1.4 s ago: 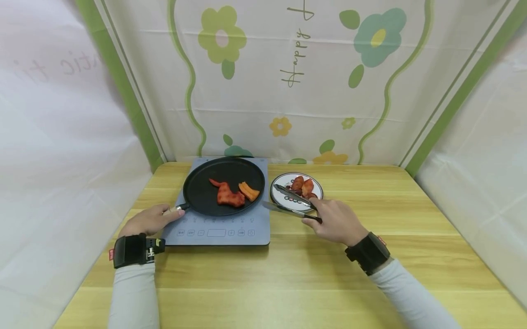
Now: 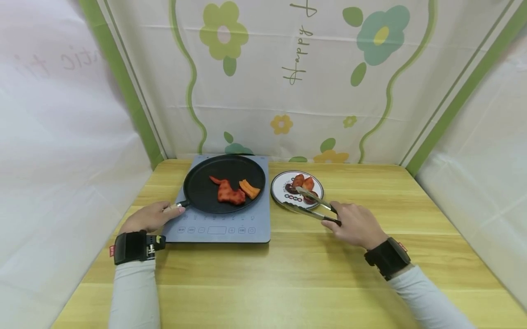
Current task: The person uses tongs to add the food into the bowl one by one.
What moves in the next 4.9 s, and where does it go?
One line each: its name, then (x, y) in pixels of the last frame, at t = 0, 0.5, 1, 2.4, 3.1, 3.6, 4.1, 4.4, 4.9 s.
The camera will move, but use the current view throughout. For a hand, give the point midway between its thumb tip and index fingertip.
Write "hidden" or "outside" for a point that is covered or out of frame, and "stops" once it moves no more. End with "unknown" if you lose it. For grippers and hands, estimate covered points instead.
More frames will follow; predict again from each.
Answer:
metal tongs with black grips: (314, 206) (320, 207) (324, 206) (326, 204) (325, 204) (327, 205) (327, 204) (326, 204) (323, 201)
right hand: (329, 220) (334, 220) (338, 217) stops

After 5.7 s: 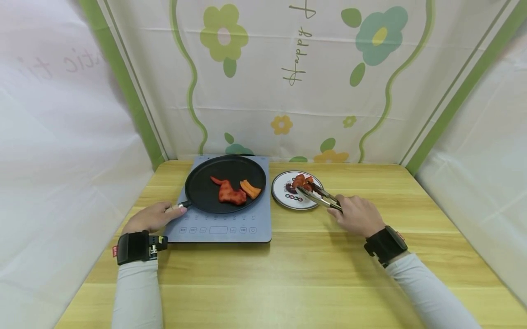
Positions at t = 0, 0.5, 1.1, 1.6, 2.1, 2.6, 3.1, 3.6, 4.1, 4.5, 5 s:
metal tongs with black grips: (321, 197) (318, 194) (314, 190) (309, 187) (303, 185) (296, 180) (287, 177) (278, 174) (271, 176) (267, 177) (264, 177)
round reddish-brown food piece: (306, 187) (304, 184) (300, 181) (294, 179) (289, 176) (281, 172) (273, 170) (265, 168) (259, 171) (255, 172) (253, 173)
right hand: (335, 210) (334, 208) (328, 203) (323, 199) (318, 196) (308, 189) (299, 186) (293, 188) (285, 187) (279, 187) (277, 189)

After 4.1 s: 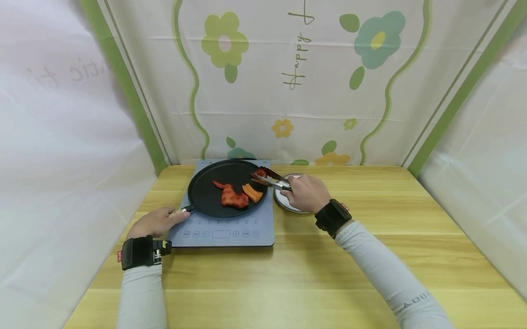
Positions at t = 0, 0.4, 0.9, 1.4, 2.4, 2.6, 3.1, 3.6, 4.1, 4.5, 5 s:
metal tongs with black grips: (273, 179) (269, 180) (265, 180) (266, 179) (279, 184) (282, 186) (288, 193) (297, 197) (304, 199) (309, 199) (311, 200)
right hand: (286, 190) (281, 190) (279, 191) (281, 191) (295, 196) (297, 197) (303, 203) (311, 209) (319, 211) (324, 211) (324, 213)

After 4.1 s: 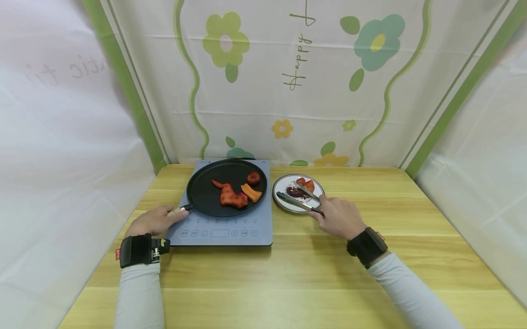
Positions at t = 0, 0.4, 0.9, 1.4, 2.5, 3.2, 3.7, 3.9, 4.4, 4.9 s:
metal tongs with black grips: (303, 199) (308, 200) (310, 200) (306, 203) (299, 198) (302, 193) (301, 194) (300, 193) (297, 189) (291, 184)
dark purple octopus tentacle: (294, 193) (294, 193) (294, 193) (294, 193) (294, 193) (294, 191) (293, 191) (292, 189) (288, 183) (281, 178)
right hand: (318, 212) (322, 212) (323, 214) (319, 217) (310, 208) (312, 207) (314, 208) (313, 206) (309, 203) (305, 199)

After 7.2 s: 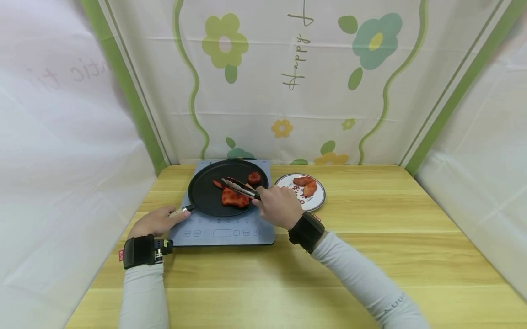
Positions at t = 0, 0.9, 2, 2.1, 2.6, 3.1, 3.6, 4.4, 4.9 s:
metal tongs with black grips: (242, 188) (224, 201) (235, 204) (241, 203) (258, 205) (277, 209) (302, 212) (326, 203) (323, 198)
dark purple octopus tentacle: (229, 184) (212, 200) (211, 206) stops
right hand: (256, 201) (240, 215) (252, 212) (255, 213) (273, 217) (291, 224) (313, 224) (339, 219) (338, 214)

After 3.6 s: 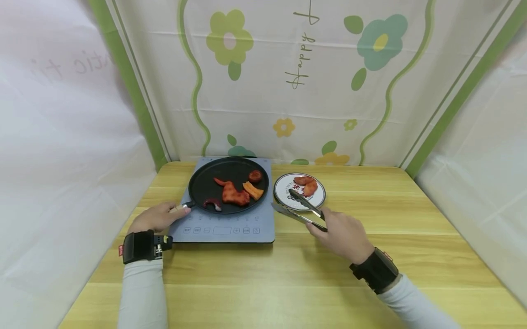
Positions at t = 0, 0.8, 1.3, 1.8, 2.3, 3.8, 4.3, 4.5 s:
metal tongs with black grips: (303, 211) (327, 203) (325, 198) (317, 196) (313, 195) (316, 195) (313, 191) (311, 188)
small orange chicken piece: (310, 187) (310, 187) (310, 187) (310, 187) (309, 190) (307, 187) (302, 182) (299, 178)
right hand: (315, 223) (340, 219) (339, 214) (331, 210) (326, 208) (328, 210) (326, 207) (324, 204)

